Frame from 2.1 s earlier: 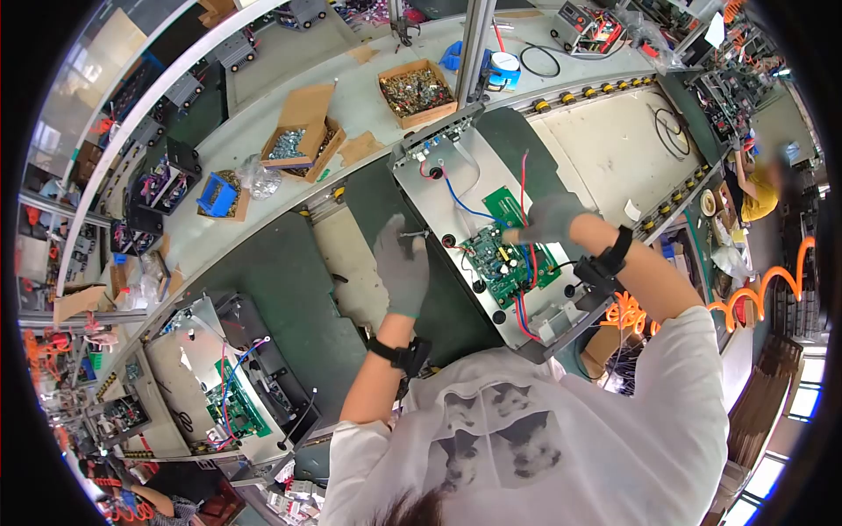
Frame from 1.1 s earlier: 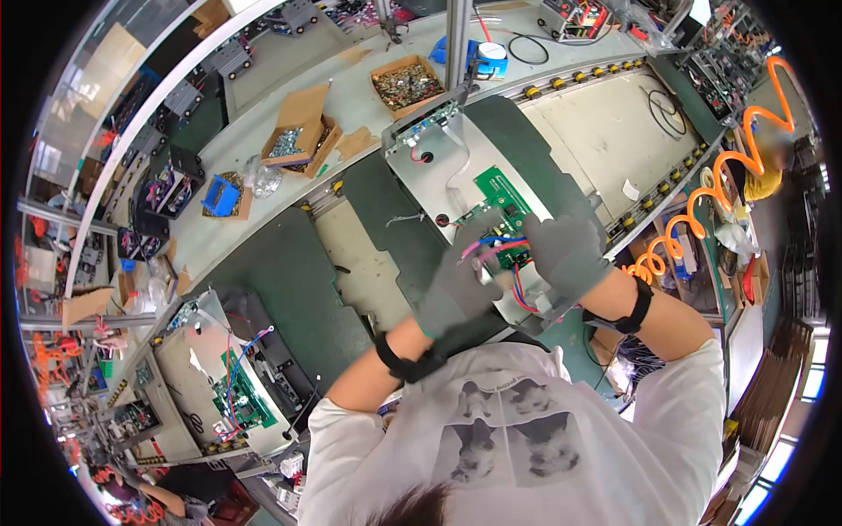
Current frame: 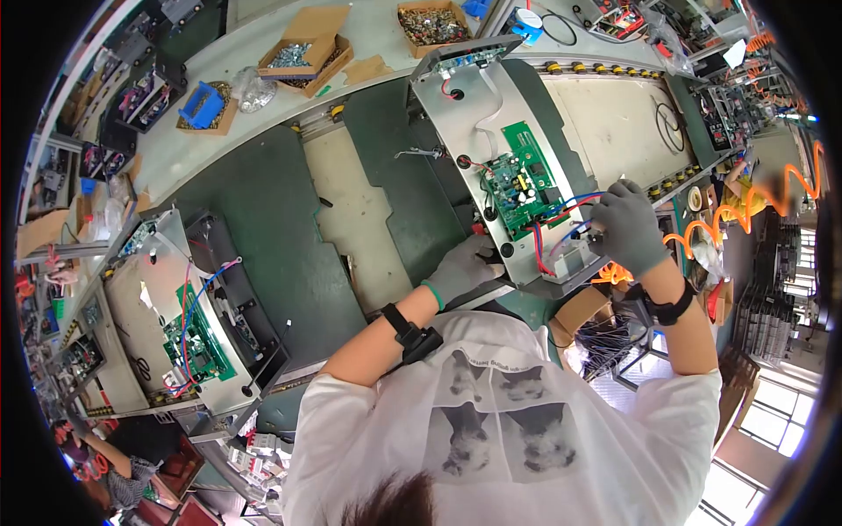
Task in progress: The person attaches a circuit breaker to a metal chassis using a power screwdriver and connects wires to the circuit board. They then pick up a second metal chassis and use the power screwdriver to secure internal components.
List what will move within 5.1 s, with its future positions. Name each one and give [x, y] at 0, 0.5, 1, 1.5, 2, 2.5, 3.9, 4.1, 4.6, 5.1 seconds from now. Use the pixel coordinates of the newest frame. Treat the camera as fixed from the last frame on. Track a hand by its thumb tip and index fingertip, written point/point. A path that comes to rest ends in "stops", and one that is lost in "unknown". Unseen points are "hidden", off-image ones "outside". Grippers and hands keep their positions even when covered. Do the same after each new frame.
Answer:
red and blue wire pair: [568, 206] [559, 213] [555, 217] [556, 216] [538, 234] [536, 234] [533, 244] [534, 243] [524, 246] [527, 250]
left hand: [499, 270]/[492, 250] [512, 261]/[509, 242] [516, 254]/[509, 235] [517, 261]/[498, 234] [512, 258]/[508, 245] [512, 256]/[509, 244] [494, 258]/[503, 249] [494, 257]/[505, 247] [498, 255]/[508, 245] [470, 249]/[475, 241]
right hand: [602, 231]/[598, 225] [567, 246]/[565, 241] [561, 248]/[558, 251] [565, 245]/[565, 247] [563, 249]/[563, 254] [566, 242]/[562, 248] [564, 245]/[556, 243] [567, 243]/[555, 243] [544, 250]/[544, 248] [578, 251]/[570, 223]

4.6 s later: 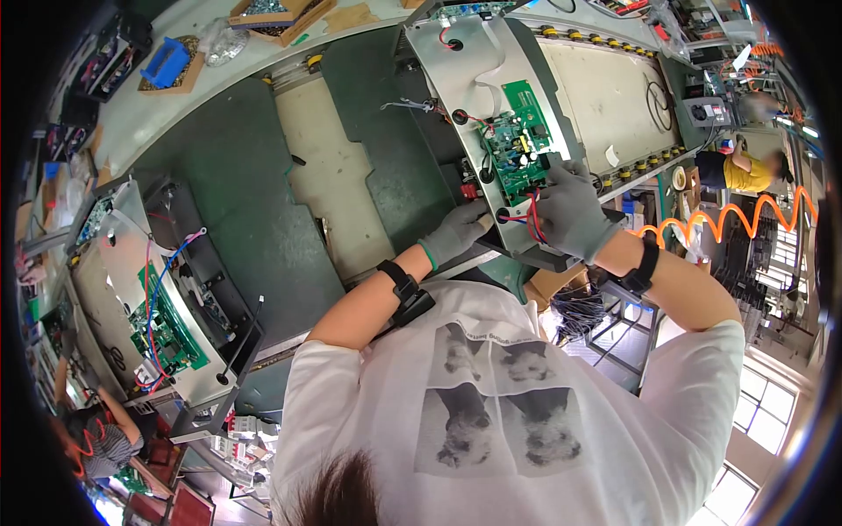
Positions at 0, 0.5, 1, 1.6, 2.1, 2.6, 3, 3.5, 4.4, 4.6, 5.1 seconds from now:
metal chassis with circuit boards: [500, 131] [512, 131] [528, 130] [535, 142] [488, 110] [488, 111] [526, 107] [528, 107] [499, 108] stops
cardboard tray of brass screws: hidden hidden hidden hidden hidden [344, 223] [344, 221] [397, 192] [445, 209] stops
red and blue wire pair: [525, 213] [523, 217] [613, 85] stops
left hand: [492, 220]/[502, 209] [459, 212]/[465, 203] [446, 132]/[446, 125] [530, 150]/[528, 142] [459, 124]/[448, 99] [358, 251]/[331, 227] [356, 227]/[323, 224] [376, 233]/[361, 213] [350, 219]/[347, 209] [340, 218]/[342, 201] [485, 215]/[480, 189]
right hand: [546, 218]/[546, 217] [585, 223]/[580, 193] [548, 282]/[598, 238] [569, 225]/[605, 209] [571, 167]/[581, 143] [587, 161]/[593, 147] [615, 152]/[618, 144] [616, 151]/[623, 143] [597, 156]/[601, 152] [598, 155]/[608, 150] [540, 253]/[552, 247]

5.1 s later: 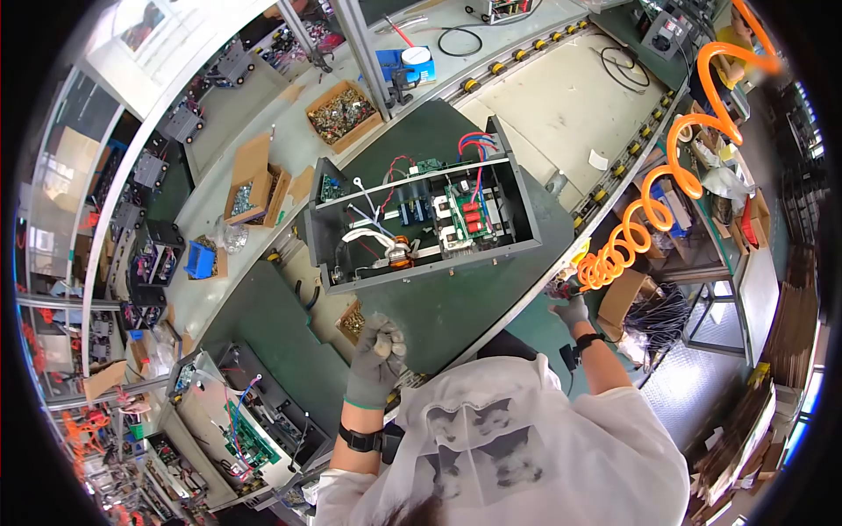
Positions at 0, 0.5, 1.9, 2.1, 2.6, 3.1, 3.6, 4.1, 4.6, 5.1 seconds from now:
red pneumatic screwdriver: [566, 288] [593, 287] [559, 272] [562, 258] [597, 240] [584, 229] [545, 230] [530, 233] [525, 230] [524, 221]
left hand: [380, 340]/[379, 319] [430, 311]/[431, 299] [448, 306]/[452, 298] [436, 303]/[456, 294] [348, 218]/[340, 208] [365, 199]/[374, 200] [374, 215]/[385, 216] [418, 263]/[429, 254] [418, 256]/[421, 253] [401, 256]/[404, 251]
right hand: [553, 306]/[567, 293] [581, 292]/[592, 272] [597, 269]/[584, 222] [592, 248]/[584, 194] [631, 219]/[626, 185] [598, 209]/[598, 184] [551, 210]/[549, 187] [533, 213]/[531, 191] [518, 216]/[516, 193] [509, 225]/[505, 202]

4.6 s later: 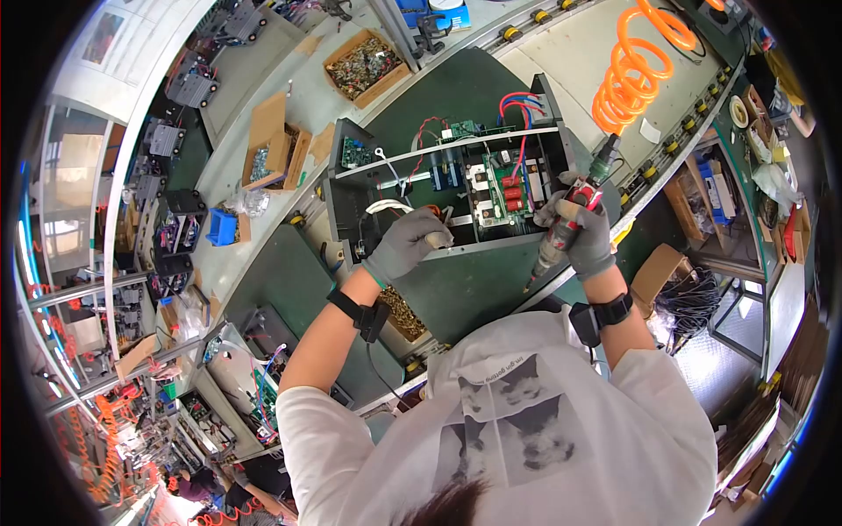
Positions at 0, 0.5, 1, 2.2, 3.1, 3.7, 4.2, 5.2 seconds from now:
red pneumatic screwdriver: [570, 221] [570, 211] [573, 213] [506, 188] [480, 195] [499, 201] [500, 196] [656, 258]
left hand: [446, 243]/[450, 237] [429, 235]/[432, 228] [453, 220]/[454, 219] [457, 226]/[458, 225] [459, 224]/[463, 222] [462, 223]/[468, 219] [464, 222]/[468, 219] [460, 226]/[454, 220]
right hand: [564, 208]/[563, 176] [552, 217]/[550, 186] [550, 229]/[549, 192] [501, 168]/[516, 131] [452, 199]/[450, 181] [463, 201]/[472, 184] [467, 202]/[467, 181] [629, 242]/[655, 225]

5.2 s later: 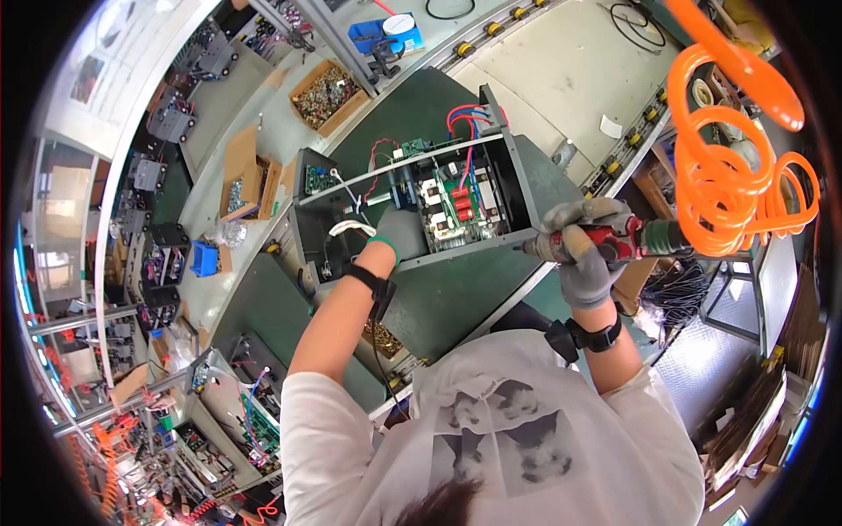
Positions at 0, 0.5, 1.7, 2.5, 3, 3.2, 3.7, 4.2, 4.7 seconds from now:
red pneumatic screwdriver: [599, 243] [589, 195] [505, 195] [528, 159] [536, 160] [539, 164] [547, 159] [558, 172] [541, 182]
grey wire with ring terminal: [345, 187] [345, 187] [345, 187] [347, 188] [376, 190] hidden hidden hidden hidden
left hand: [419, 240]/[414, 236] [422, 255]/[428, 238] [405, 237]/[429, 238] [360, 203]/[342, 181] [380, 222]/[397, 203] [381, 233]/[395, 210] [389, 224]/[389, 222] [395, 213]/[391, 218] [406, 198]/[396, 206]
right hand: [568, 231]/[591, 209] [574, 191]/[587, 157] [511, 191]/[516, 149] [546, 136]/[543, 113] [547, 141]/[544, 123] [548, 143]/[545, 126] [552, 142]/[550, 125] [558, 156]/[549, 145] [534, 169]/[529, 162]

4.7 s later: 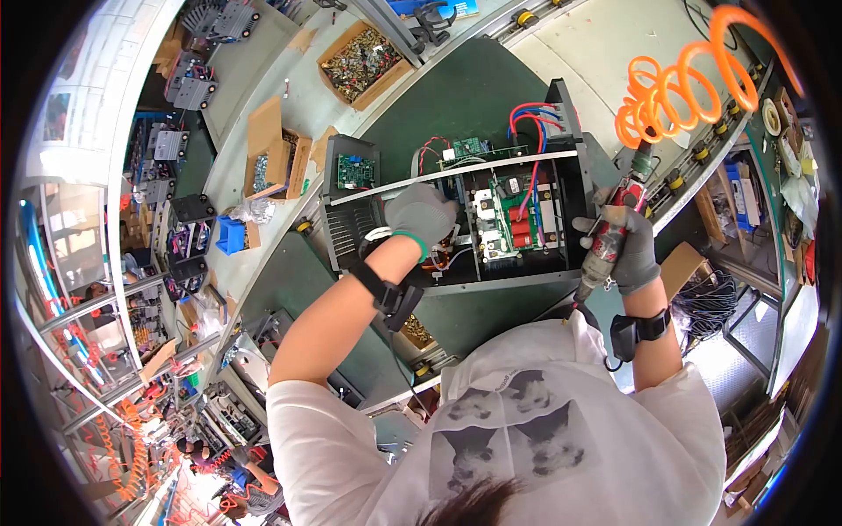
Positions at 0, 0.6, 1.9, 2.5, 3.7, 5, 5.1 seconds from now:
red pneumatic screwdriver: [613, 226] [615, 227] [613, 226] [622, 209] [458, 181] [538, 195] [590, 215]
left hand: [455, 207]/[443, 211] [440, 243]/[442, 242] [439, 217]/[444, 213] [444, 219]/[446, 213] [447, 219]/[450, 198] [439, 215]/[435, 200] [436, 240]/[435, 217]
right hand: [610, 212]/[603, 196] [612, 212]/[603, 198] [609, 211]/[602, 199] [615, 193]/[605, 172] [429, 211]/[428, 189] [478, 218]/[478, 172] [533, 223]/[546, 177]

